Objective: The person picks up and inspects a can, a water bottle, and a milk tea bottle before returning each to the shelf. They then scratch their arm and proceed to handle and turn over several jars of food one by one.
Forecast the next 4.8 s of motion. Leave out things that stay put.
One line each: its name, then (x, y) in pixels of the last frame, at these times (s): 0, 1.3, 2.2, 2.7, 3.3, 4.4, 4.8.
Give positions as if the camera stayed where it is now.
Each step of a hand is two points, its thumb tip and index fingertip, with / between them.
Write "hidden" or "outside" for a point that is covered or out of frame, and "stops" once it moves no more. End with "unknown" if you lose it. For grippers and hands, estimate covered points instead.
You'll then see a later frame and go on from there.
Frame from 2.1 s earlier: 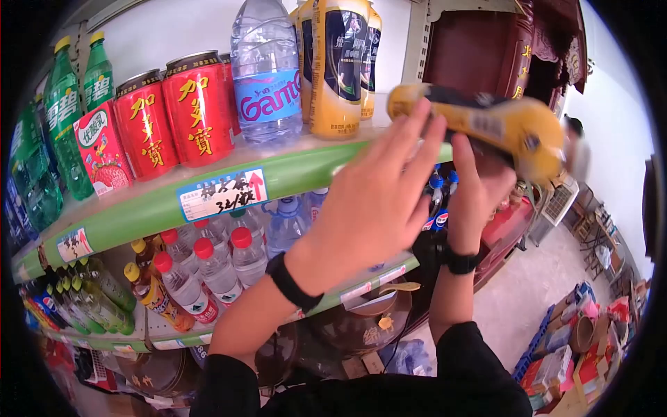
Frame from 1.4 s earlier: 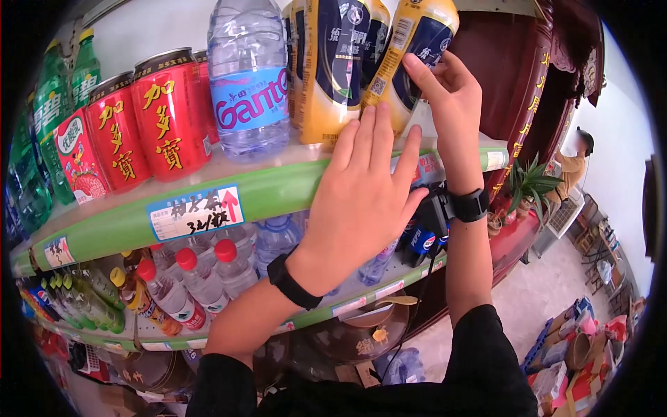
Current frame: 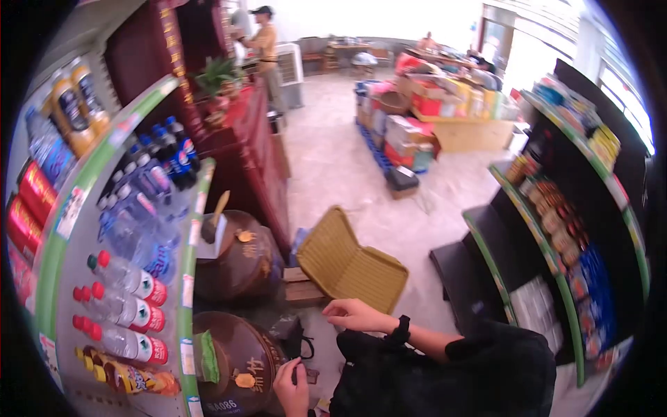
glass fruit jar with red lid: (550, 221) (550, 221) (550, 221) (550, 221) (550, 221) (552, 222) (563, 204)
left hand: (301, 365)/(299, 360) (569, 346)/(567, 341) (551, 314)/(549, 309) (520, 227)/(521, 224) (544, 213)/(547, 205) (553, 223)/(558, 206) (564, 205)/(568, 179)
right hand: (330, 320)/(326, 314) (551, 362)/(549, 358) (545, 327)/(542, 325) (512, 248)/(511, 246) (541, 242)/(546, 240) (549, 227)/(562, 225) (560, 209)/(577, 200)

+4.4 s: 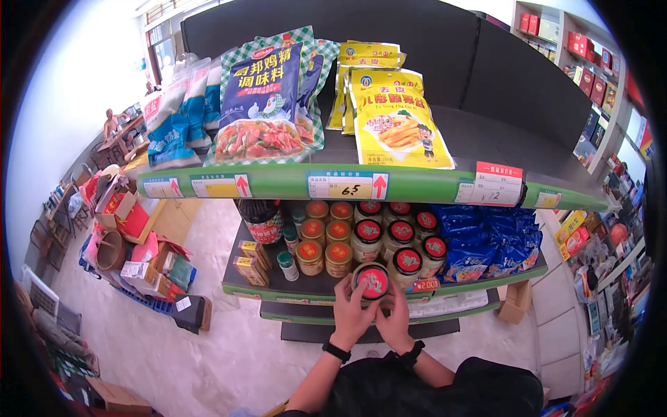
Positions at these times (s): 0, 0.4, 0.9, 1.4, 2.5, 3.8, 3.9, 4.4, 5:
glass fruit jar with red lid: (370, 283) (381, 305) (491, 218) (479, 110) (475, 111) (441, 88) stops
left hand: (377, 300)/(364, 278) (391, 324)/(371, 318) (488, 241)/(514, 213) (500, 142)/(480, 72) (492, 149)/(479, 116) (403, 276)/(404, 258) (397, 285)/(385, 259) (408, 284)/(386, 256) (407, 290)/(387, 261)
right hand: (375, 304)/(391, 279) (384, 320)/(410, 297) (473, 231)/(517, 203) (488, 152)/(513, 117) (500, 107)/(494, 75) (450, 308)/(452, 289) (437, 309)/(441, 291) (414, 277)/(415, 265) (411, 281)/(410, 274)

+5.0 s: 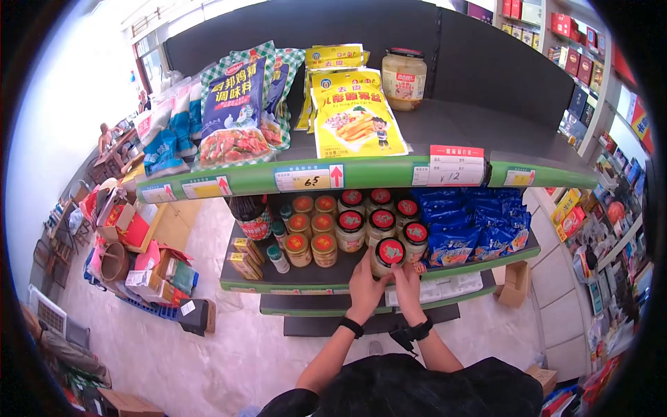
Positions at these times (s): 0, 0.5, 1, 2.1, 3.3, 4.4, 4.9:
glass fruit jar with red lid: (387, 256) (400, 277) (476, 121) (435, 101) stops
left hand: (390, 275)/(368, 248) (396, 294)/(371, 269) (457, 158)/(432, 81) (444, 128)/(418, 83) (246, 281)/(228, 271) (328, 277)/(316, 260) (400, 264)/(393, 235)
right hand: (393, 265)/(393, 260) (400, 313)/(424, 270) (462, 170)/(494, 129) (451, 112)/(462, 117) (256, 292)/(263, 266) (348, 270)/(355, 255) (412, 267)/(420, 254)

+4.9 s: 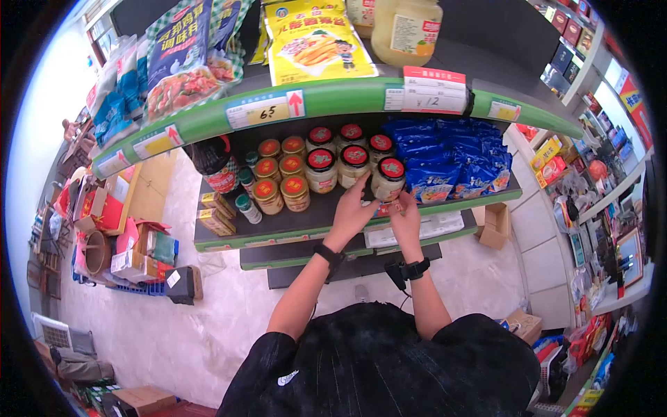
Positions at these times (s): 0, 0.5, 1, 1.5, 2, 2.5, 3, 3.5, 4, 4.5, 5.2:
glass fruit jar with red lid: (388, 179) (385, 181) (394, 203) (492, 170) (504, 59) (487, 35) (464, 29) (443, 22) (436, 6) stops
left hand: (377, 203)/(367, 172) (394, 196)/(382, 174) (392, 224)/(393, 205) (473, 229)/(490, 228) (496, 86)/(519, 55) (488, 59)/(498, 21) (486, 73)/(479, 46) (479, 77)/(461, 70) (483, 75)/(467, 78) (387, 232)/(388, 213) (366, 194)/(343, 161)
right hand: (391, 206)/(398, 191) (387, 207)/(400, 189) (396, 222)/(406, 198) (483, 232)/(509, 187) (507, 86)/(518, 70) (496, 38)/(496, 50) (477, 23)/(485, 34) (446, 26)/outside (447, 11)/outside (391, 234)/(387, 222) (365, 171)/(367, 171)

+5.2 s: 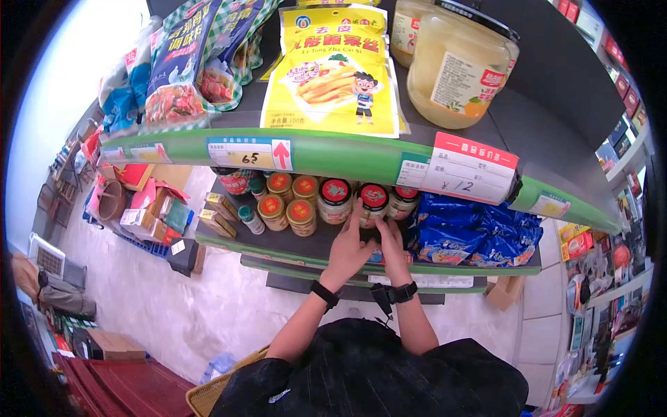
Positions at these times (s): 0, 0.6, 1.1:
glass fruit jar with red lid: (372, 204) (371, 214) (370, 247)
left hand: (372, 244)/(358, 201) (371, 243)/(357, 209) (370, 290)/(345, 258)
right hand: (379, 217)/(384, 214) (376, 218)/(373, 217) (368, 274)/(397, 232)

